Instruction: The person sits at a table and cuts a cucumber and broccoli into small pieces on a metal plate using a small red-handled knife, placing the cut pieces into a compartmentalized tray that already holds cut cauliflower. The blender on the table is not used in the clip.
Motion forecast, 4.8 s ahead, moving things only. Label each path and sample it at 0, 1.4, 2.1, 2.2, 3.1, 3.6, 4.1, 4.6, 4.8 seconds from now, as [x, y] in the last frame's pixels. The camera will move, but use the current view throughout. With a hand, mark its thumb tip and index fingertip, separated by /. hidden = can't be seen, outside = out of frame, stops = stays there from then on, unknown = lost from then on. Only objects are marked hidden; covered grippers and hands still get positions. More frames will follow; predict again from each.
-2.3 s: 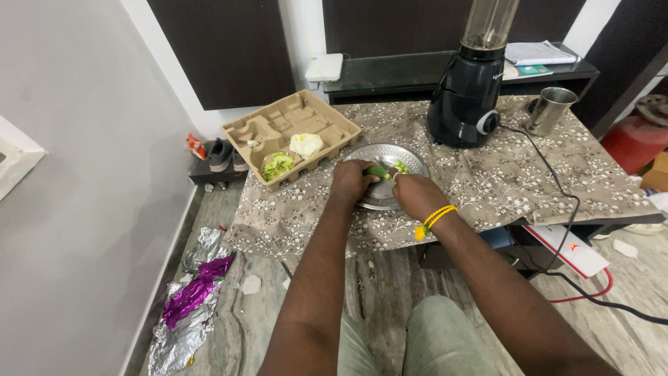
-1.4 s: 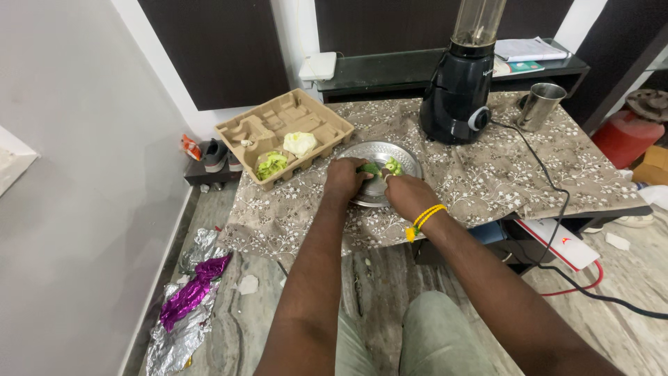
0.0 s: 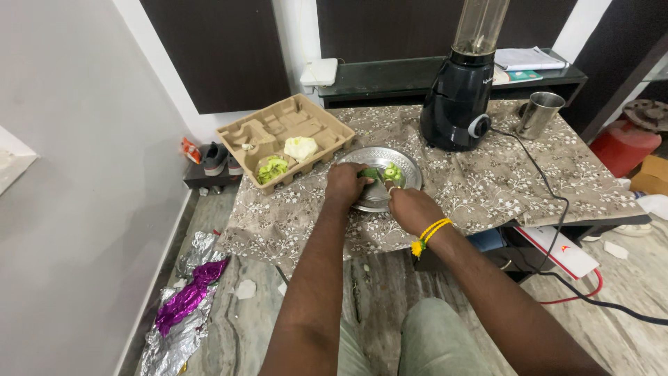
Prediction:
small red-handled knife: [386, 184] [385, 185] [385, 190] [386, 189] [404, 175] [393, 172] [396, 178] stops
left hand: [372, 182]/[365, 168] [372, 181]/[367, 168] [372, 178]/[365, 167] [373, 178]/[366, 165] [370, 181]/[368, 160] [369, 180]/[367, 166] [354, 188]/[368, 174] [364, 190]/[367, 174] [367, 185]/[367, 178]
right hand: [394, 201]/[390, 184] [390, 202]/[393, 200] [397, 206]/[391, 193] [398, 208]/[390, 191] [413, 184]/[415, 182] [403, 189]/[403, 184] [404, 190]/[401, 185] [404, 191]/[403, 187] [401, 190]/[407, 189]

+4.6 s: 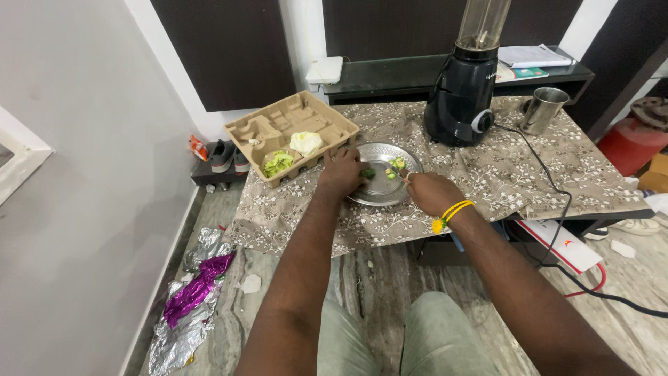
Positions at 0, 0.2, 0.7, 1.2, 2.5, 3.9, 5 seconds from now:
right hand: [409, 186]/[408, 182] [406, 185]/[412, 184] [406, 189]/[409, 189] [404, 188]/[401, 181] [406, 189]/[400, 182] [409, 185]/[404, 178] [397, 189]/[401, 195]

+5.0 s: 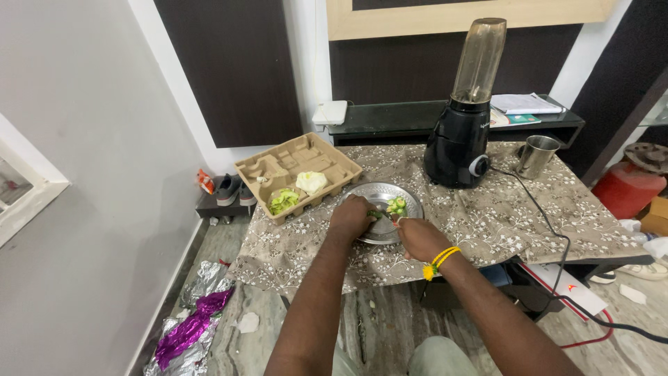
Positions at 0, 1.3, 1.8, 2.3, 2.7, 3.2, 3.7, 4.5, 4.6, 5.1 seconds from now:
left hand: [375, 221]/[377, 214] [375, 219]/[378, 211] [373, 218]/[376, 211] [375, 218]/[379, 211] [375, 215]/[374, 209] [373, 212]/[370, 207] [374, 218]/[374, 205] [374, 214]/[363, 207] [372, 223]/[369, 212] [378, 218]/[371, 209]
right hand: [399, 230]/[402, 236] [395, 232]/[398, 236] [393, 230]/[397, 233] [393, 230]/[397, 235] [394, 233]/[399, 237] [399, 234]/[401, 235] [409, 232]/[404, 222] [410, 232]/[407, 227] stops

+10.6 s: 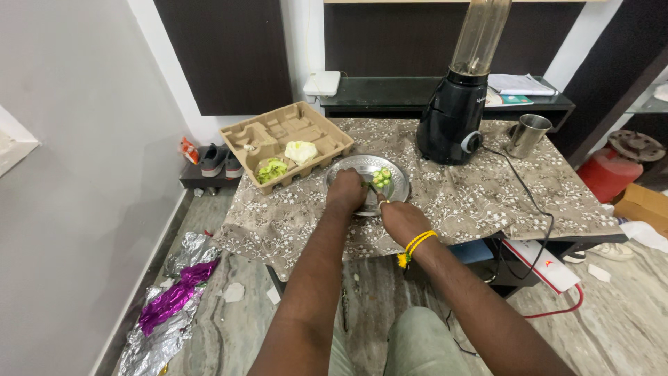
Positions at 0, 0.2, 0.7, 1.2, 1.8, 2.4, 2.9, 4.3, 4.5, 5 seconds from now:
right hand: [386, 209]/[383, 199] [383, 212]/[388, 215] [395, 211]/[388, 194] [395, 211]/[398, 211] [390, 208]/[394, 207] [386, 208]/[388, 208] [379, 213]/[382, 207] [383, 214]/[382, 207] [381, 212]/[381, 211] [390, 217]/[393, 219]

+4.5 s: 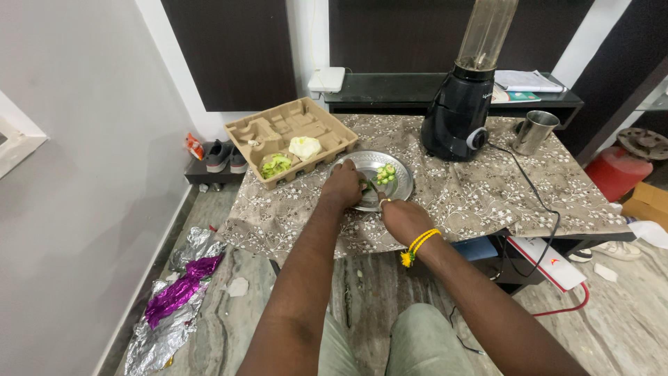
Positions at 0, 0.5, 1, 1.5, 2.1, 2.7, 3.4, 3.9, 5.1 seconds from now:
small red-handled knife: [378, 193] [386, 198] [394, 186] [394, 185] [392, 186] [393, 187] [385, 184] [383, 185] [379, 189]
left hand: [363, 190]/[365, 184] [367, 185]/[361, 177] [367, 183]/[361, 173] [364, 189]/[362, 170] [371, 181]/[356, 179] [364, 188]/[352, 177] [365, 188]/[364, 175] stops
right hand: [385, 207]/[385, 206] [393, 213]/[397, 215] [402, 206]/[398, 188] [404, 202]/[402, 194] [401, 201]/[400, 197] [404, 204]/[400, 196] [396, 202]/[396, 195] [391, 202]/[386, 185] [385, 205]/[389, 205]

